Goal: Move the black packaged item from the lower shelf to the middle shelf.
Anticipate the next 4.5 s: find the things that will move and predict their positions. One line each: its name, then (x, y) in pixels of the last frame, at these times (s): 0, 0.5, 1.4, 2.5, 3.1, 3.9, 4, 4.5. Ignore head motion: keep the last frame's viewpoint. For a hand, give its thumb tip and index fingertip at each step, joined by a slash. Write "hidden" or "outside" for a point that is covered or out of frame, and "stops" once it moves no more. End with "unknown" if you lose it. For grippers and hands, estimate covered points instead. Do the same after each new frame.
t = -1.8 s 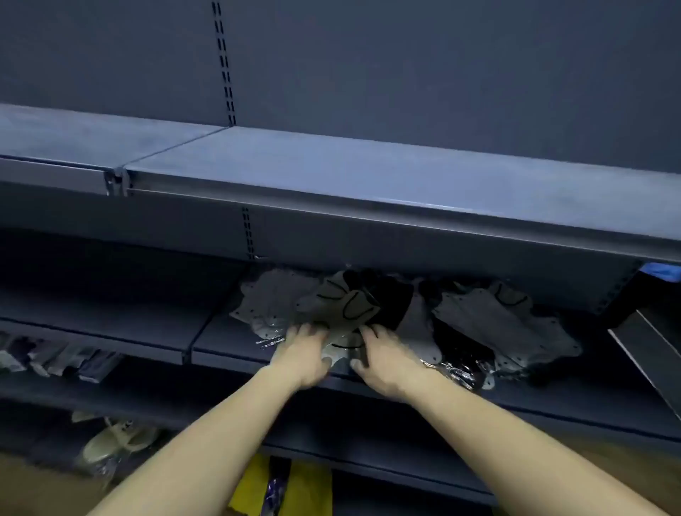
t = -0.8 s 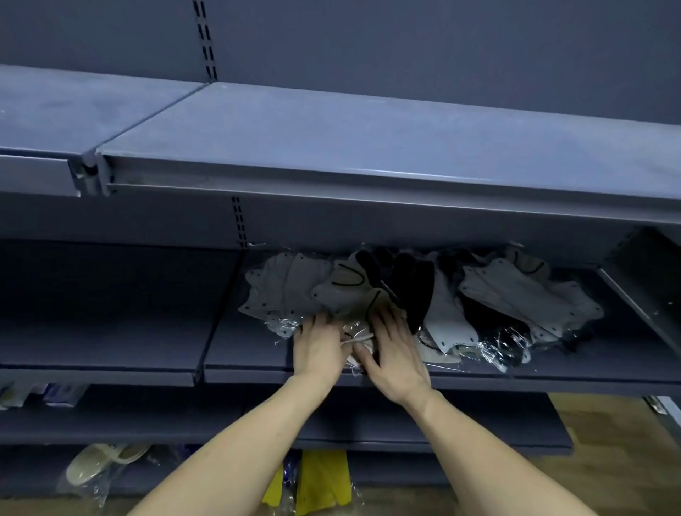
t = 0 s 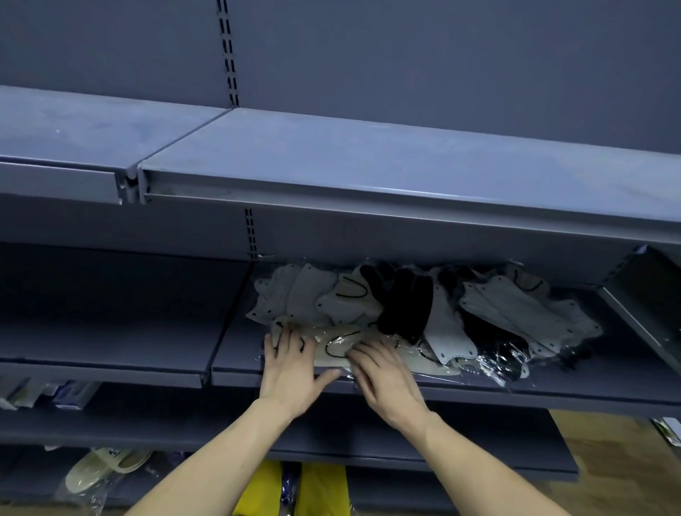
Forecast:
cream packaged masks with black ear loops: (330, 345) (313, 353) (317, 355) (334, 352) (318, 354) (304, 354) (300, 357) (295, 365)
left hand: (339, 367)/(313, 336) (329, 376)/(319, 336) (310, 383)/(301, 346) (320, 373)/(321, 338) (296, 397)/(305, 378) (281, 397)/(276, 367) (276, 399)/(280, 367) (277, 415)/(282, 367)
right hand: (355, 367)/(349, 352) (370, 331)/(385, 307) (381, 326)/(369, 318) (391, 356)/(399, 333) (379, 324)/(376, 324) (338, 380)/(319, 351) (341, 379)/(315, 352) (330, 385)/(310, 355)

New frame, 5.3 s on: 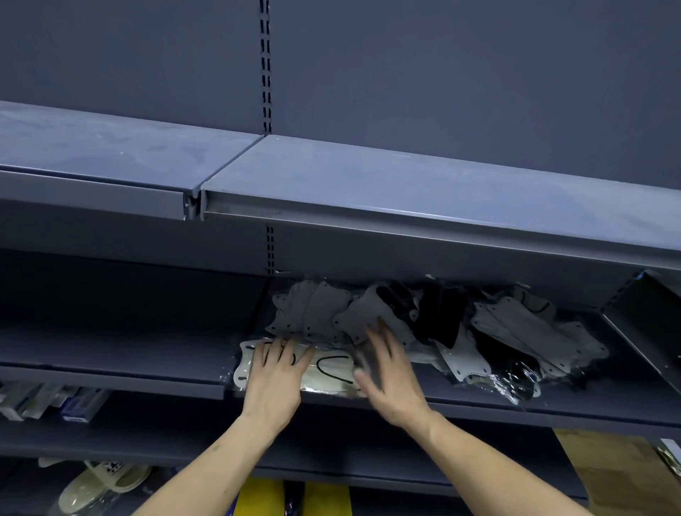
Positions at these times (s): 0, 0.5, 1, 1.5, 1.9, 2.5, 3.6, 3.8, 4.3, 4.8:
black packaged masks: (432, 312) (432, 312) (432, 312) (432, 312) (432, 312) (432, 312) (343, 326) (342, 327) (343, 326) (324, 321)
cream packaged masks with black ear loops: (303, 369) (316, 377) (326, 379) (328, 377) (327, 377) (326, 375) (335, 375) stops
grey packaged mask: (364, 314) (363, 324) (367, 316) (358, 334) (357, 335) (368, 329) hidden hidden hidden hidden
left hand: (275, 406)/(304, 362) (294, 386)/(321, 343) (332, 397)/(336, 351) (342, 427)/(322, 368) (340, 429)/(319, 381) (336, 426)/(328, 351) (335, 353)/(327, 346) (314, 360)/(319, 347) (322, 353)/(319, 323) (337, 355)/(318, 327)
right hand: (353, 366)/(366, 325) (366, 355)/(354, 336) (374, 328)/(368, 324) (356, 353)/(347, 338) (362, 354)/(356, 342) (367, 335)/(350, 314) (360, 355)/(362, 322) (356, 360)/(363, 328) (385, 352)/(392, 327) (393, 353)/(397, 347)

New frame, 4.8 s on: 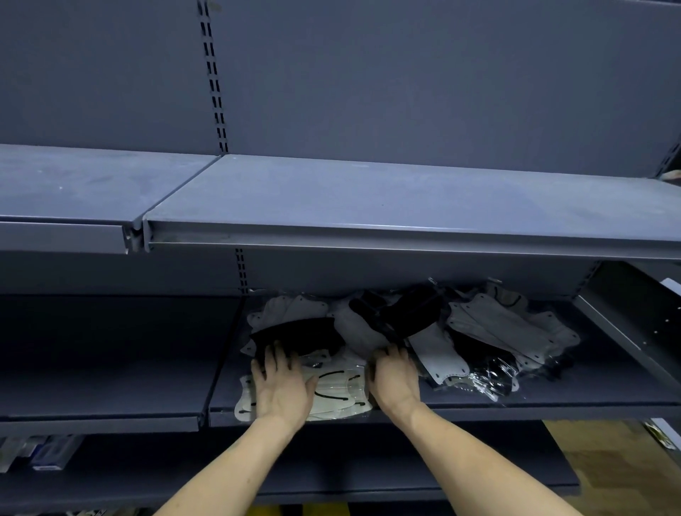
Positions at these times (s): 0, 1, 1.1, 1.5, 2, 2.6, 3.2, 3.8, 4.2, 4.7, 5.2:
black packaged masks: (298, 337) (299, 345) (299, 345) (307, 346) (318, 350) (322, 349) (325, 346) (320, 339) (314, 339) (318, 349) (329, 351)
left hand: (313, 371)/(293, 344) (332, 381)/(327, 354) (335, 383)/(330, 355) (342, 393)/(335, 360) (339, 396)/(340, 364) (315, 368)/(305, 337) (292, 365)/(305, 339) (297, 351)/(302, 322) (288, 358)/(278, 328) (295, 342)/(279, 325) (308, 336)/(282, 313)
right hand: (371, 362)/(376, 355) (374, 361)/(386, 331) (365, 372)/(378, 333) (379, 366)/(384, 356) (370, 347)/(358, 334) (388, 340)/(400, 306) (368, 335)/(369, 331) (347, 351)/(337, 334) (343, 337)/(347, 342) (329, 347)/(333, 343) (375, 330)/(365, 315)

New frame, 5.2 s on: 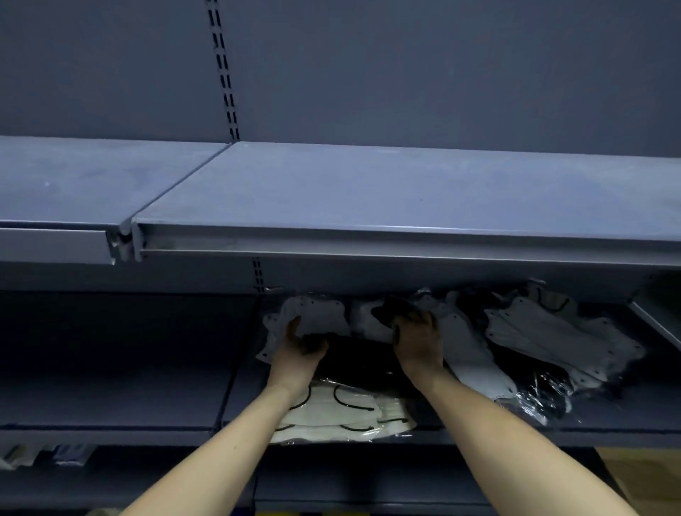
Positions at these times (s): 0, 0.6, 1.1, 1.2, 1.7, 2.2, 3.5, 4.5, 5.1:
black packaged masks: (351, 360) (357, 360) (348, 357) (353, 358) (353, 358) (356, 355) (348, 353) (340, 357) (328, 357)
left hand: (328, 344)/(300, 317) (319, 346)/(317, 318) (335, 379)/(335, 348) (333, 373)/(335, 344) (329, 370)/(336, 349) (322, 372)/(324, 363) (324, 356)/(333, 345) (305, 374)/(319, 352) (294, 377)/(315, 339)
right hand: (402, 335)/(391, 318) (334, 381)/(329, 360) (385, 341)/(380, 318) (392, 340)/(389, 316) (386, 339)/(382, 320) (333, 385)/(324, 362) (339, 370)/(335, 345) (341, 383)/(350, 323) (344, 383)/(338, 334)

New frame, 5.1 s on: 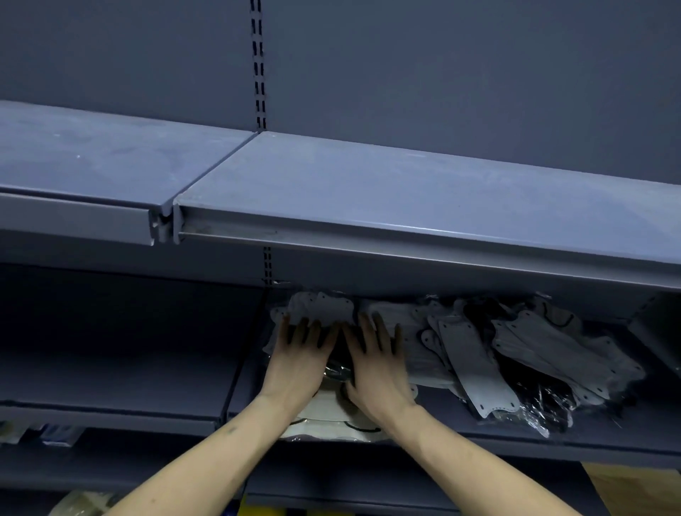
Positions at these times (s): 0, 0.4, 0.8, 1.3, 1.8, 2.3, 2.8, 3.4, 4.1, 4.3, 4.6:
black packaged masks: (337, 355) (296, 351) (222, 375) outside outside outside outside outside outside outside outside
left hand: (302, 373)/(324, 337) (240, 384)/(263, 336) (144, 405)/(176, 344) outside outside outside outside outside outside outside outside
right hand: (352, 383)/(348, 333) (301, 385)/(298, 331) (223, 411)/(220, 346) outside outside outside outside outside outside outside outside

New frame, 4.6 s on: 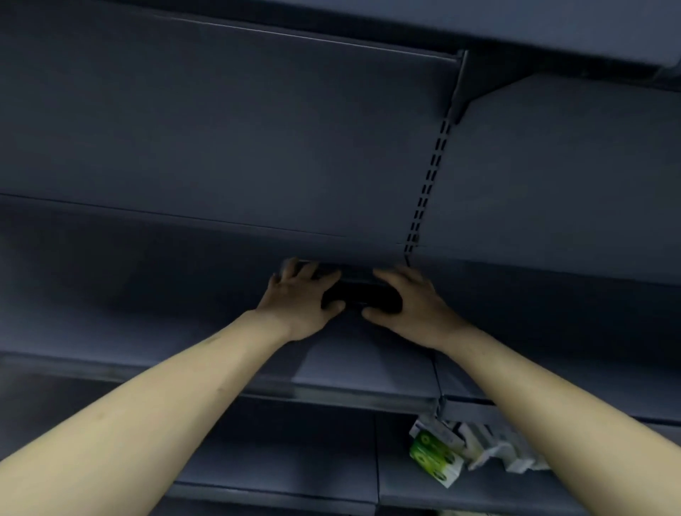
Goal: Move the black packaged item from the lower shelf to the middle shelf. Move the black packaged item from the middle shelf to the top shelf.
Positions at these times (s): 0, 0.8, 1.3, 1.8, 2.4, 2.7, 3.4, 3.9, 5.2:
black packaged masks: (356, 290) (352, 267) (351, 264) (349, 260) (349, 260) (349, 260) hidden hidden hidden
left hand: (344, 301)/(342, 265) (347, 274)/(342, 244) (345, 274)/(346, 249) (421, 361)/(412, 303) outside unknown
right hand: (363, 308)/(375, 267) (356, 278)/(366, 255) (357, 271)/(361, 248) (448, 366)/(445, 322) outside unknown

